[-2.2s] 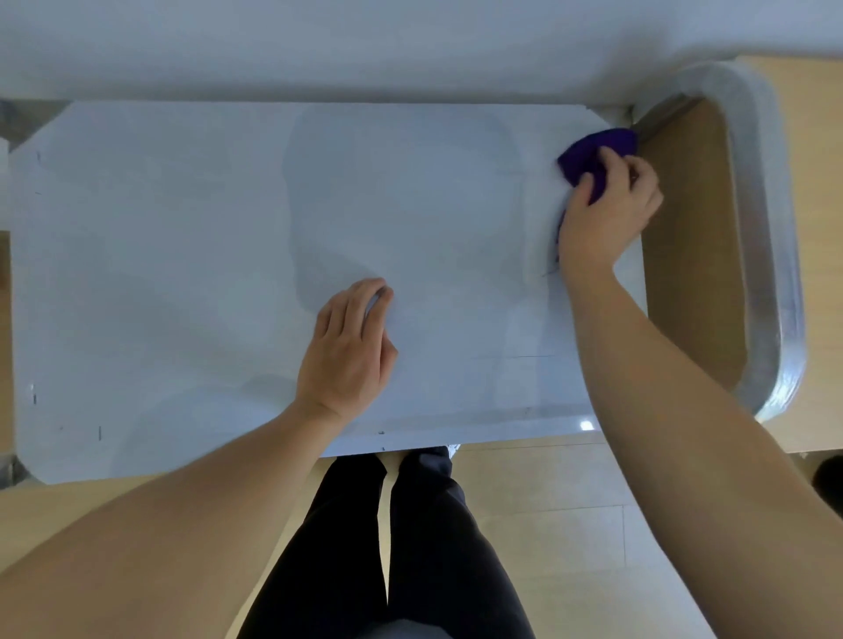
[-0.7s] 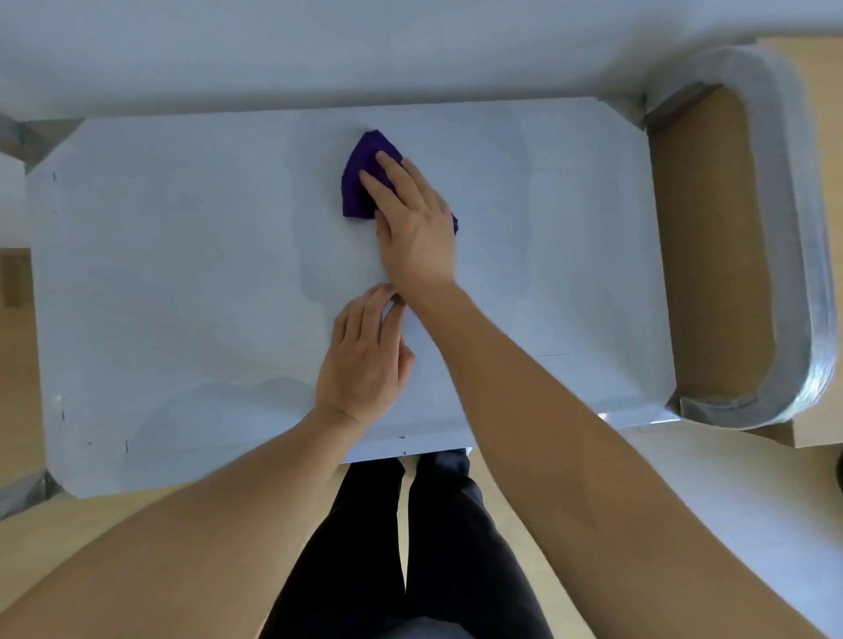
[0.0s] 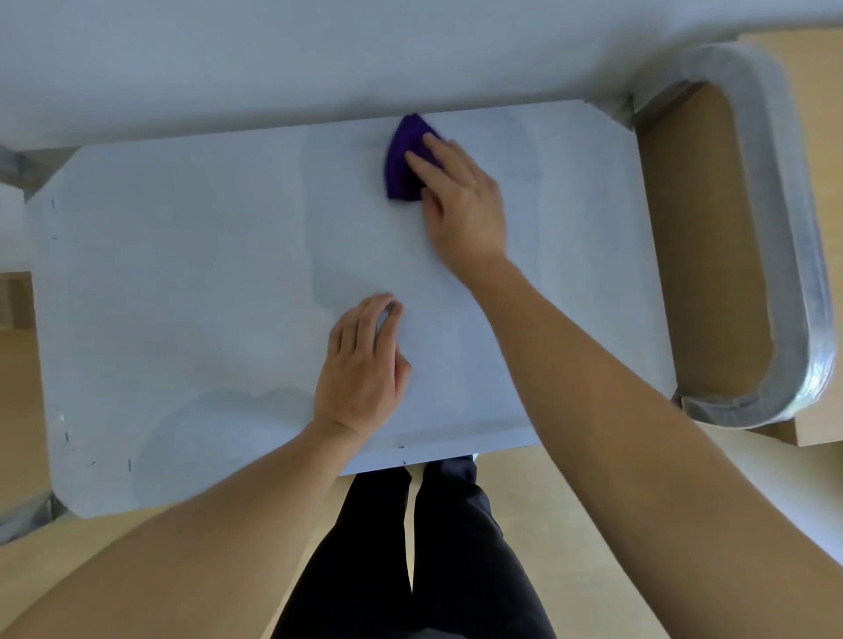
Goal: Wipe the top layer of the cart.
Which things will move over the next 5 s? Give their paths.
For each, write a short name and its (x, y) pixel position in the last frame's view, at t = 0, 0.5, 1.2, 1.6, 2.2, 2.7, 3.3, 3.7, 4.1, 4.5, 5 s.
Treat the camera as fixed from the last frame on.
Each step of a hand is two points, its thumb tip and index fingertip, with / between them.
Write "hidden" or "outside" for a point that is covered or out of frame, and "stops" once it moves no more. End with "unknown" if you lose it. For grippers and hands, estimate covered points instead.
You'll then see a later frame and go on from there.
purple cloth: (415, 163) (432, 183) (581, 276) (434, 275) (294, 258) (311, 186) (238, 200) (561, 165) (371, 172) (464, 166) (509, 166)
left hand: (384, 342)/(386, 306) (383, 342)/(385, 305) (387, 345)/(387, 308) (380, 346)/(384, 307) (304, 352)/(299, 321) (302, 354)/(305, 326) (305, 352)/(307, 323) stops
right hand: (435, 193)/(416, 157) (450, 219)/(432, 184) (582, 313)/(584, 274) (442, 312)/(432, 269) (319, 290)/(292, 258) (338, 222)/(318, 184) (272, 224)/(241, 193) (558, 200)/(580, 162) (397, 210)/(382, 165) (465, 206)/(474, 158) (501, 199)/(518, 154)

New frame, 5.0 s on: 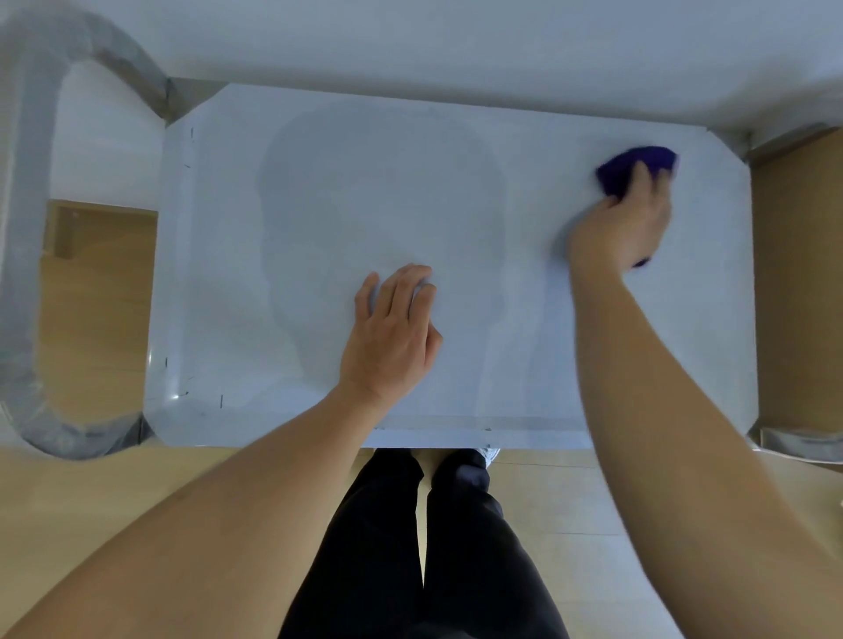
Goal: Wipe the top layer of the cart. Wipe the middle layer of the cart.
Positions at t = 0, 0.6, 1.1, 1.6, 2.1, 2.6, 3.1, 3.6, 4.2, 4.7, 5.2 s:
purple cloth: (635, 177) (447, 168) (488, 302) (480, 348) (514, 324) (552, 374) (557, 580) outside outside (315, 502) (308, 383)
left hand: (416, 317)/(421, 293) (414, 318)/(418, 297) (438, 320)/(426, 303) (469, 315)/(463, 310) (522, 302)/(489, 245) (582, 341)/(524, 276) (535, 555)/(513, 532) (298, 632)/(311, 636) (219, 615)/(245, 593) (258, 501)/(268, 477) (278, 405)/(278, 389)
right hand: (621, 207)/(645, 167) (471, 209)/(452, 165) (531, 308)/(534, 282) (501, 310)/(509, 318) (550, 309)/(534, 302) (588, 364)/(564, 347) (586, 580)/(564, 545) (399, 633)/(400, 606) outside/(298, 584) (308, 508)/(337, 470) (302, 392)/(315, 360)

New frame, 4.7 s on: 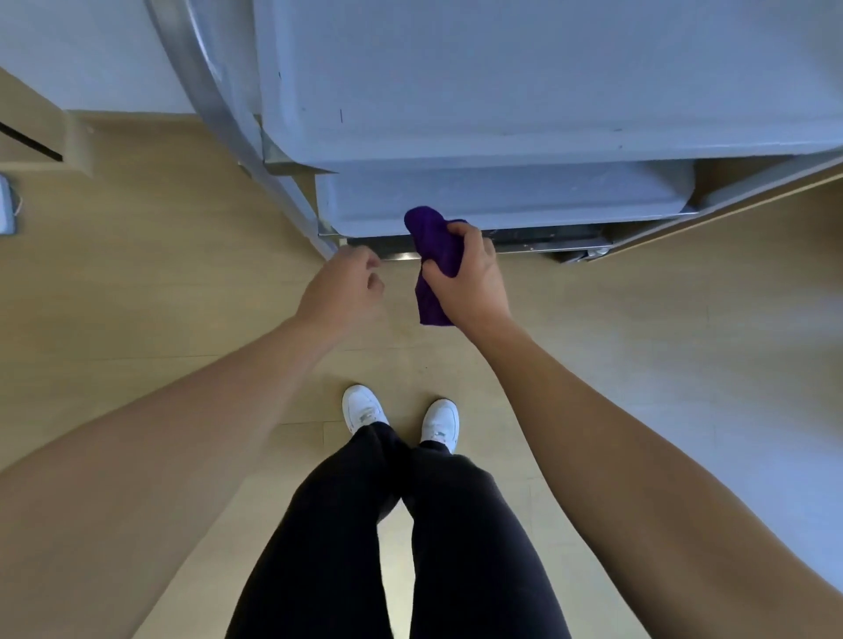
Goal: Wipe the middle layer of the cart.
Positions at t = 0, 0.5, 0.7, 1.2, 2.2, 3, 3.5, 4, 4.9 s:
purple cloth: (435, 260) (390, 193) (382, 190) (355, 186) (355, 209) (357, 160) (385, 107) (374, 88) (341, 103)
left hand: (373, 273)/(375, 259) (360, 225)/(356, 211) (355, 222)/(350, 208) (339, 221)/(333, 198) (331, 234)/(329, 203) (356, 212)/(358, 199) (345, 178)/(358, 168) (343, 176)/(349, 165) (362, 179)/(354, 169)
right hand: (431, 261)/(452, 226) (385, 202)/(395, 166) (377, 198)/(389, 163) (357, 183)/(350, 162) (357, 207)/(353, 204) (363, 156)/(358, 146) (391, 101)/(388, 93) (375, 80)/(369, 68) (348, 100)/(332, 80)

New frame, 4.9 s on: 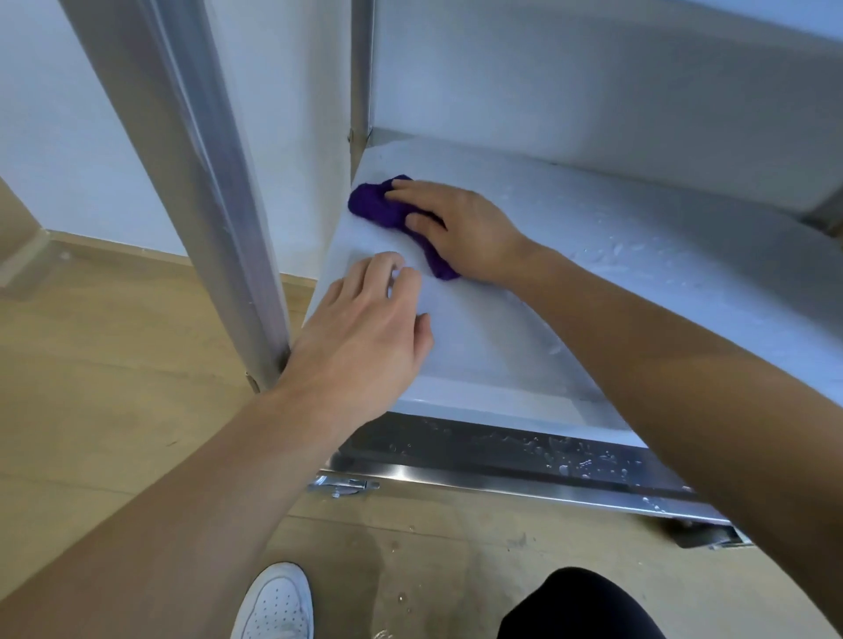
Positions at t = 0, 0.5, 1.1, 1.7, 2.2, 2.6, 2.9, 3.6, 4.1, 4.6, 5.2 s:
purple cloth: (399, 217) (397, 188) (450, 221) (438, 281) (510, 293) (621, 299) (618, 292) (652, 296) (531, 299) (462, 290) (514, 265)
left hand: (418, 314)/(400, 303) (421, 297)/(413, 285) (423, 297)/(411, 275) (423, 301)/(412, 266) (459, 318)/(460, 292) (457, 320)/(460, 301) (458, 318)/(458, 300) (460, 319)/(461, 299) (430, 305)/(424, 283) (397, 302)/(397, 268) (471, 279)/(477, 249)
right hand: (413, 212)/(394, 186) (402, 178)/(383, 156) (460, 216)/(441, 191) (449, 286)/(437, 245) (529, 291)/(514, 253) (640, 301)/(630, 266) (635, 294)/(623, 263) (669, 298)/(662, 269) (543, 298)/(537, 259) (486, 286)/(476, 265) (534, 262)/(523, 246)

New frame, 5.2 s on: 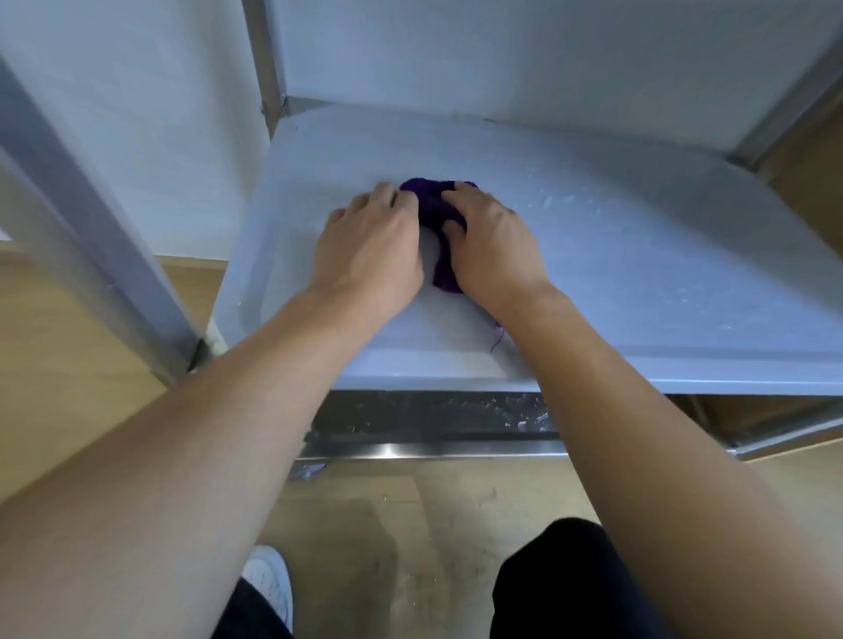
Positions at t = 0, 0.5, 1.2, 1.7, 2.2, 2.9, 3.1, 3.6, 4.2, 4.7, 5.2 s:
purple cloth: (441, 221) (447, 151) (441, 154) (542, 164) (506, 193) (547, 212) (463, 247) (525, 261) (712, 279) (652, 272) (616, 270)
left hand: (395, 237)/(400, 207) (398, 244)/(403, 224) (400, 244)/(404, 224) (411, 245)/(409, 221) (406, 236)/(403, 221) (415, 239)/(409, 220) (415, 239)/(408, 224) (498, 257)/(487, 232) (578, 306)/(563, 282) stops
right hand: (459, 216)/(449, 201) (448, 170)/(447, 147) (449, 163)/(444, 133) (553, 175)/(551, 153) (516, 193)/(506, 163) (558, 218)/(555, 189) (476, 249)/(461, 213) (536, 260)/(517, 250) (733, 286)/(720, 258) (668, 276)/(655, 243) (639, 273)/(623, 241)

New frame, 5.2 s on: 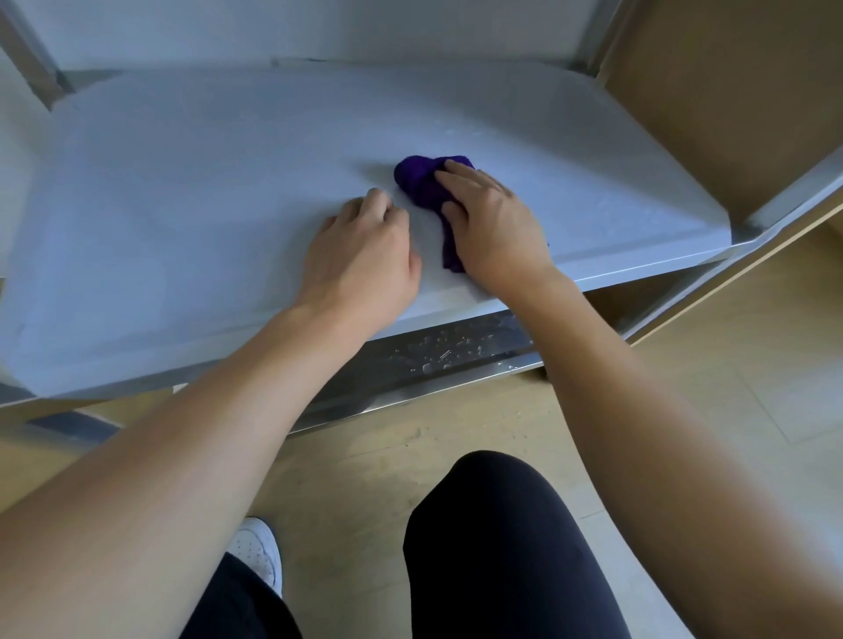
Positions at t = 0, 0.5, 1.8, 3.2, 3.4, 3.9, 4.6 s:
purple cloth: (439, 198) (552, 190) (671, 186) (567, 198) (532, 203) (379, 207) (310, 211)
left hand: (398, 243)/(388, 225) (437, 233)/(433, 219) (484, 231)/(472, 218) (482, 230)/(472, 218) (445, 215)/(447, 205) (266, 236)/(260, 224) (240, 250)/(237, 265)
right hand: (456, 196)/(440, 168) (566, 191)/(556, 164) (674, 207)/(682, 181) (578, 213)/(567, 178) (537, 222)/(535, 176) (393, 228)/(377, 204) (324, 218)/(304, 199)

